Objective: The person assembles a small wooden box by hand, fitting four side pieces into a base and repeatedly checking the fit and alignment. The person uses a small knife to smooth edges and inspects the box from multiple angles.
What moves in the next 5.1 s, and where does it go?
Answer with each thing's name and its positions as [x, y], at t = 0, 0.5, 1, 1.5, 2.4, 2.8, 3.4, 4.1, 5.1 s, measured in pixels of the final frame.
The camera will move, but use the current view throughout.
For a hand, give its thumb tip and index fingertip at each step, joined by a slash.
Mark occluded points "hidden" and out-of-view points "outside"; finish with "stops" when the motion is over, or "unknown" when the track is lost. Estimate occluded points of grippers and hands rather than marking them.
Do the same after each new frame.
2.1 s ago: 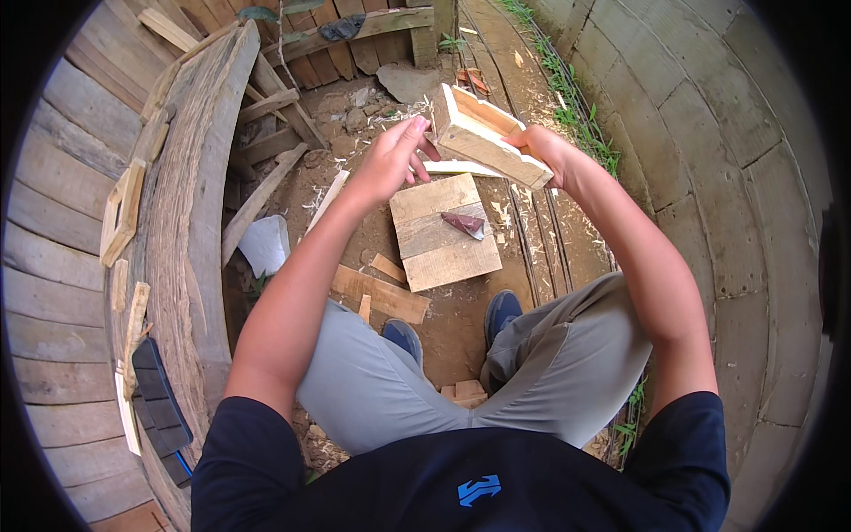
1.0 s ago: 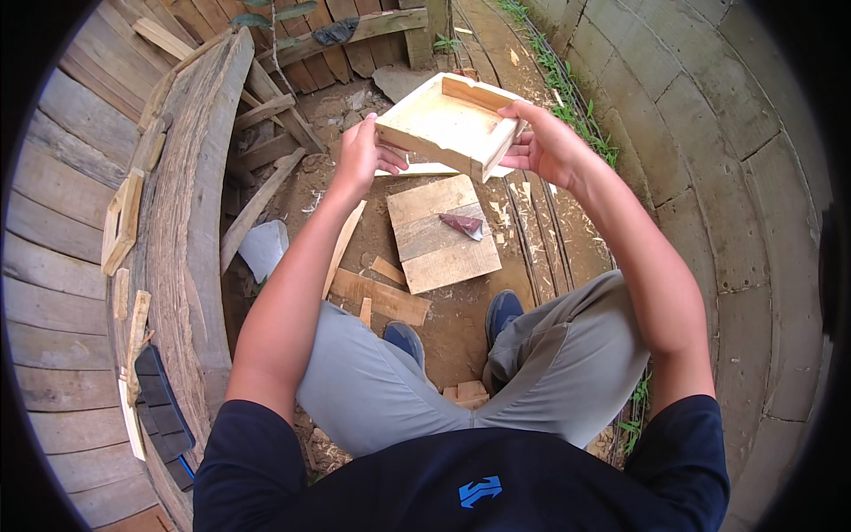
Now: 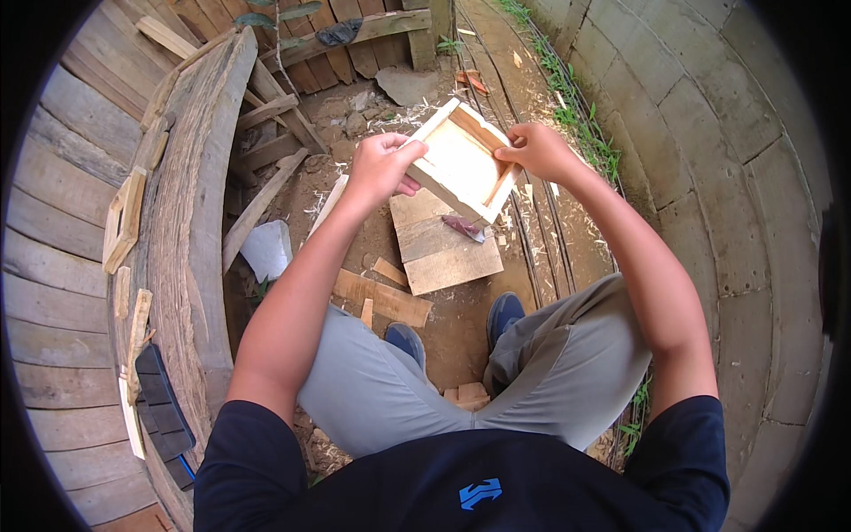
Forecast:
small shallow wooden box: [461, 161] [479, 168] [479, 138] [470, 150] [473, 137] [472, 139] [482, 135] [478, 146] [471, 144]
left hand: [426, 145]/[420, 150] [423, 121]/[437, 139] [438, 126]/[446, 137] [469, 172]/[438, 142] [443, 156]/[425, 122] [440, 172]/[422, 123] [450, 166]/[432, 123] [417, 138]/[434, 134] [420, 151]/[430, 125]
right hand: [500, 155]/[507, 150] [499, 156]/[502, 139] [500, 152]/[502, 143] [493, 137]/[508, 141] [509, 133]/[508, 121] [508, 143]/[500, 124] [518, 141]/[511, 116] [522, 120]/[512, 128] [521, 132]/[510, 117]

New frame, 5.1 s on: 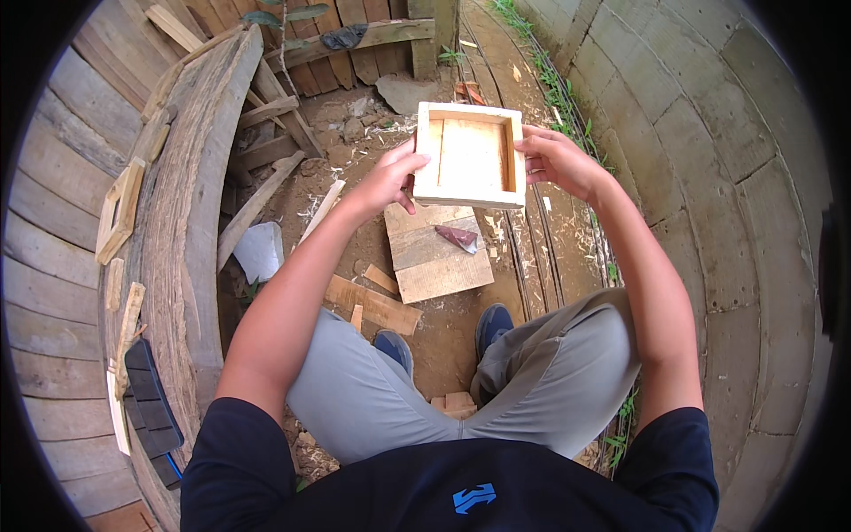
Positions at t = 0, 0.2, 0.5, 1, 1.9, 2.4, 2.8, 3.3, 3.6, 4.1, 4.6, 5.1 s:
small shallow wooden box: [469, 156] [469, 155] [465, 153] [452, 159] [440, 161] [443, 137] [446, 119] [450, 125] [460, 144] [463, 152] [462, 149] [456, 148]
left hand: [419, 160]/[430, 135] [415, 160]/[429, 134] [424, 150]/[427, 141] [422, 170]/[416, 153] [392, 135]/[400, 141] [379, 115]/[394, 126] [393, 123]/[384, 111] [420, 145]/[386, 105] [432, 170]/[412, 123] [430, 173]/[426, 136] [423, 170]/[426, 130] [428, 168]/[437, 129]
right hand: [519, 146]/[509, 130] [520, 141]/[507, 130] [516, 137]/[505, 128] [502, 140]/[511, 123] [503, 165]/[482, 139] [500, 151]/[484, 124] [510, 139]/[503, 106] [509, 148]/[502, 111] [508, 169]/[504, 133] [504, 177]/[499, 139] [507, 171]/[502, 135] [514, 162]/[496, 127]

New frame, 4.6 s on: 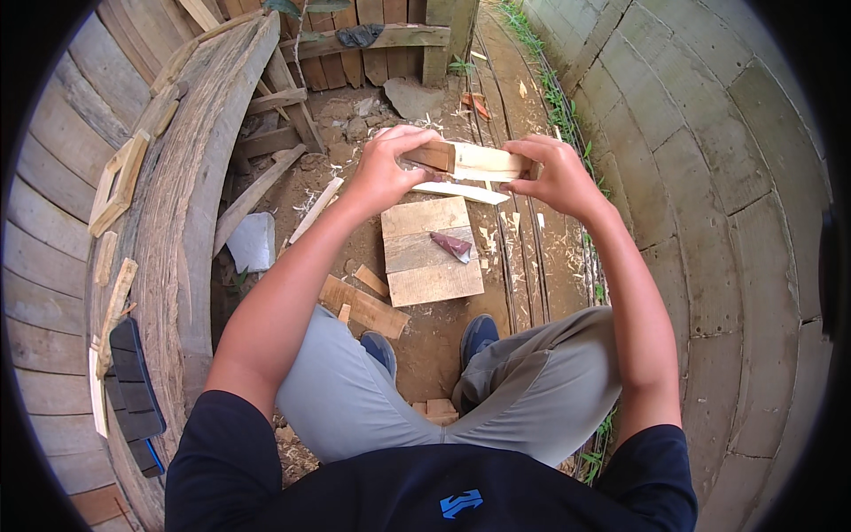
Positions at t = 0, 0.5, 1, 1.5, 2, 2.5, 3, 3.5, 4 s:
left hand: [429, 176]/[436, 137] [435, 174]/[449, 138] [445, 183]/[456, 142] [449, 187]/[458, 148] [453, 185]/[453, 147] [456, 184]/[452, 146] [453, 185]/[450, 148] [459, 184]/[458, 147] [455, 185]/[455, 142]
right hand: [511, 185]/[509, 150] [519, 177]/[505, 142] [504, 181]/[494, 143] [493, 185]/[484, 145] [483, 182]/[480, 146] stops

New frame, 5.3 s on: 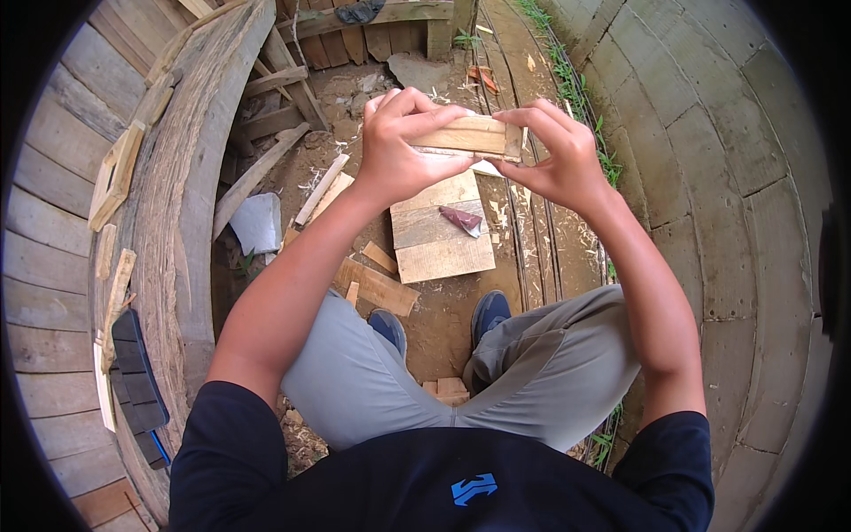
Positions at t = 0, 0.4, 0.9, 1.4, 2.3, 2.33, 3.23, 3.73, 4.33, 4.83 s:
small shallow wooden box: [465, 136] [458, 128] [458, 129] [462, 131] [460, 117] [460, 117] [456, 91] [457, 81] [453, 82] [449, 84]
left hand: [456, 158]/[460, 113] [456, 153]/[458, 108] [451, 151]/[454, 105] [450, 153]/[454, 110] [435, 148]/[454, 117] [436, 149]/[455, 117] [399, 81]/[403, 78] [390, 89]/[404, 70] [383, 90]/[400, 70] [370, 88]/[401, 67]
right hand: [503, 156]/[502, 117] [498, 150]/[494, 105] [503, 153]/[495, 104] [504, 154]/[494, 110] [486, 159]/[492, 123] [485, 158]/[492, 124] [492, 151]/[486, 128] stops

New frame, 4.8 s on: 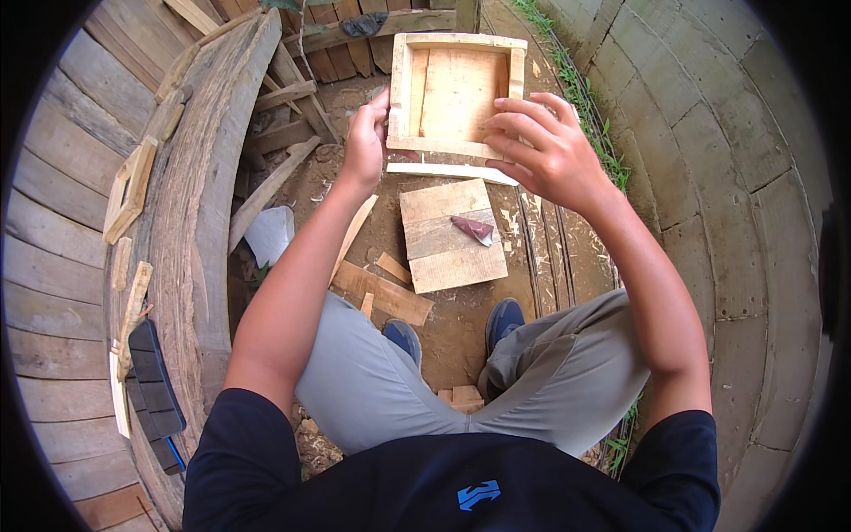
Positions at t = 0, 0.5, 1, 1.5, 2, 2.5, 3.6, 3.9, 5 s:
small shallow wooden box: [455, 96] [444, 104] [458, 117] [481, 145] [482, 142] [474, 142] [480, 133] [483, 127] [478, 148]
left hand: [378, 102]/[408, 80] [399, 90]/[405, 83] [414, 99]/[420, 95] [455, 150]/[427, 114] [457, 148]/[431, 113] [448, 141]/[417, 114] [436, 105]/[430, 96] [455, 125]/[437, 102] [465, 176]/[462, 129]
right hand: [502, 160]/[492, 140] [497, 163]/[484, 144] [506, 119]/[544, 87] [503, 144]/[521, 110] [504, 137]/[522, 104] [503, 138]/[522, 98] [510, 129]/[532, 84] [515, 126]/[540, 86] [497, 170]/[499, 123]

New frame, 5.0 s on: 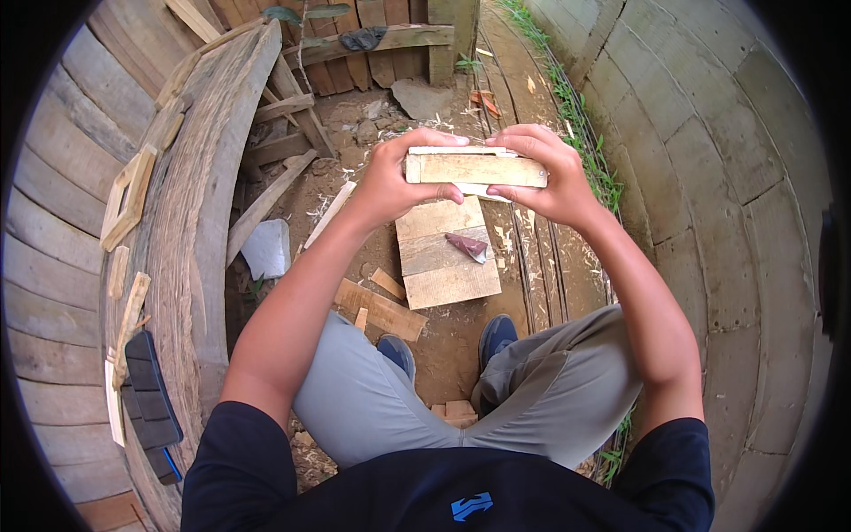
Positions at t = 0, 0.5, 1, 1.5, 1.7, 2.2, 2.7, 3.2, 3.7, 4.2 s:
small shallow wooden box: [475, 169] [475, 168] [473, 172] [478, 170] [461, 183] [468, 200] [487, 138] [503, 158] [534, 145] [510, 148]
left hand: [461, 196]/[459, 150] [463, 189]/[460, 147] [458, 195]/[463, 154] [467, 192]/[466, 151] [468, 191]/[458, 156] [436, 137]/[426, 131] [414, 123]/[433, 141] [463, 148]/[475, 159] [443, 156]/[444, 159] [446, 150]/[447, 167]
right hand: [493, 190]/[495, 144] [502, 185]/[496, 141] [509, 184]/[503, 152] [513, 187]/[505, 148] [499, 197]/[488, 143] [484, 175]/[477, 142] [512, 137]/[505, 146] [504, 144]/[502, 167] [530, 157]/[514, 172] [522, 149]/[520, 164]

